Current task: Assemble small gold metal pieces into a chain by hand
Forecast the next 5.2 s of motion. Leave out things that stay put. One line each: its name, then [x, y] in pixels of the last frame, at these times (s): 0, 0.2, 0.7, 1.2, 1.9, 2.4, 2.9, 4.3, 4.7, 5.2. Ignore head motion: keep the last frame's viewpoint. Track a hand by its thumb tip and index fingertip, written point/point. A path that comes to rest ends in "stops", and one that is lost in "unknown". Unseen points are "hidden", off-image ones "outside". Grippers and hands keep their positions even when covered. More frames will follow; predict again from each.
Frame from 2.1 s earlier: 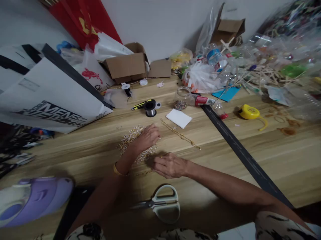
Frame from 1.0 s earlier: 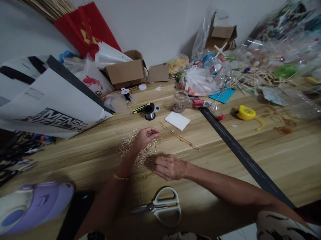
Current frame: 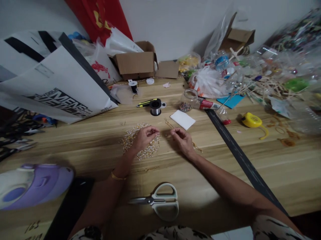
small beaded wire chain section: [168, 135] [172, 133] [171, 132] [168, 135] [159, 142] [158, 144] [158, 142] [157, 146] stops
tiny gold metal piece: [159, 132] [158, 133] [159, 138] [160, 137] [153, 151] [154, 158] [157, 153] [159, 152] stops
left hand: [159, 135]/[159, 133] [158, 135]/[159, 133] [159, 139]/[160, 139] [160, 138]/[160, 140] [150, 154]/[150, 157] [153, 159]/[153, 160] [156, 155]/[156, 158] [159, 154]/[158, 155] [158, 153]/[158, 155] [157, 151]/[157, 155]
right hand: [172, 133]/[172, 134] [175, 129]/[175, 132] [175, 129]/[175, 130] [173, 133]/[172, 134] [164, 143]/[164, 145] [162, 145]/[162, 147] [162, 144]/[163, 146] [159, 151]/[159, 152] [159, 149]/[160, 150] [158, 152]/[160, 150]

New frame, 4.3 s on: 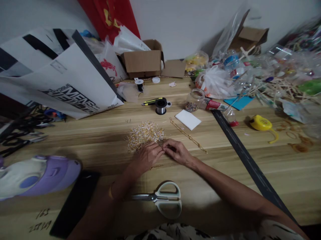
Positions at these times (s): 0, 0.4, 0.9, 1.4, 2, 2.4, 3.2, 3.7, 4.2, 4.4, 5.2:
small beaded wire chain section: [162, 145] [163, 144] [162, 145] [164, 141] [162, 140] [162, 142] [162, 146] [163, 150] [163, 151] [163, 151] [159, 152]
left hand: [164, 152]/[162, 153] [163, 151]/[163, 153] [162, 150]/[161, 153] [157, 142]/[158, 145] [155, 139]/[158, 142] [163, 147]/[164, 149] [165, 152]/[167, 153] [163, 151]/[161, 152] [162, 150]/[160, 153] [162, 152]/[160, 154] [158, 154]/[158, 157]
right hand: [164, 149]/[164, 151] [164, 147]/[165, 149] [163, 151]/[165, 148] [167, 146]/[166, 145] [166, 146]/[160, 142] [166, 144]/[160, 143] [166, 146]/[160, 145] [164, 154]/[164, 157] [162, 156]/[164, 159] [162, 156]/[164, 160] [160, 156]/[160, 156]

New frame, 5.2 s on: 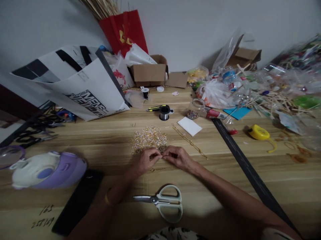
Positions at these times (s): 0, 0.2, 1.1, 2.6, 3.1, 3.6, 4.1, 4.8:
small beaded wire chain section: [162, 154] [162, 155] [170, 151] [162, 151] [162, 151] [162, 151] [162, 151] [161, 154]
left hand: [161, 156]/[161, 159] [161, 156]/[160, 160] [154, 148]/[155, 150] [151, 146]/[153, 145] [152, 146]/[152, 147] [149, 144]/[150, 147] [151, 146]/[153, 147] [151, 144]/[153, 146]
right hand: [163, 158]/[163, 159] [162, 160]/[162, 159] [173, 153]/[174, 155] [164, 156]/[163, 159] [164, 156]/[164, 159] [164, 156]/[165, 160] [164, 156]/[165, 159] [163, 160]/[162, 161]

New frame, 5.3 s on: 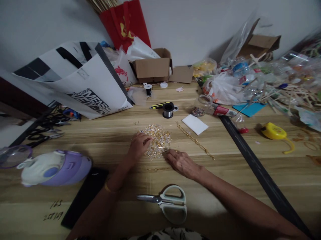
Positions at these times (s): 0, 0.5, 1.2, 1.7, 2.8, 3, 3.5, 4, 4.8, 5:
left hand: [151, 140]/[152, 141] [147, 139]/[149, 140] [151, 141]/[151, 144] [160, 135]/[160, 138] [164, 137]/[164, 140] [164, 136]/[164, 140] [161, 136]/[161, 140] [154, 140]/[154, 142] [153, 143]/[152, 143] [158, 148]/[158, 147]

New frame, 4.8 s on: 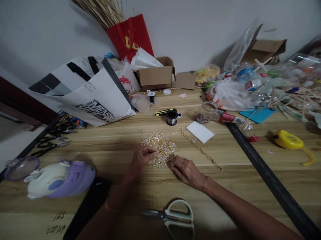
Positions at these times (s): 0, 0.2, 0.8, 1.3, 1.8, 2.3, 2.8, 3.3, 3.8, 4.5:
tiny gold metal piece: [156, 151] [162, 156] [164, 161] [166, 162] stops
left hand: [157, 153]/[156, 152] [162, 158]/[162, 157] [163, 162]/[165, 162] [165, 163]/[168, 164] stops

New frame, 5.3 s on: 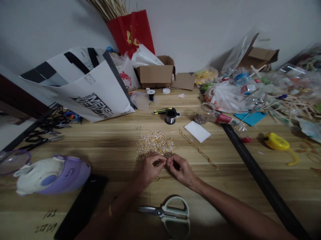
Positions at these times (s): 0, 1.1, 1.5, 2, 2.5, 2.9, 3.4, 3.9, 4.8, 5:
left hand: [164, 162]/[166, 162] [165, 162]/[166, 163] [163, 161]/[166, 162] [164, 162]/[166, 161] [164, 162]/[166, 162] [164, 162]/[166, 161] [164, 162]/[166, 162] [164, 162]/[166, 163] [160, 156]/[161, 158] [159, 156]/[160, 157]

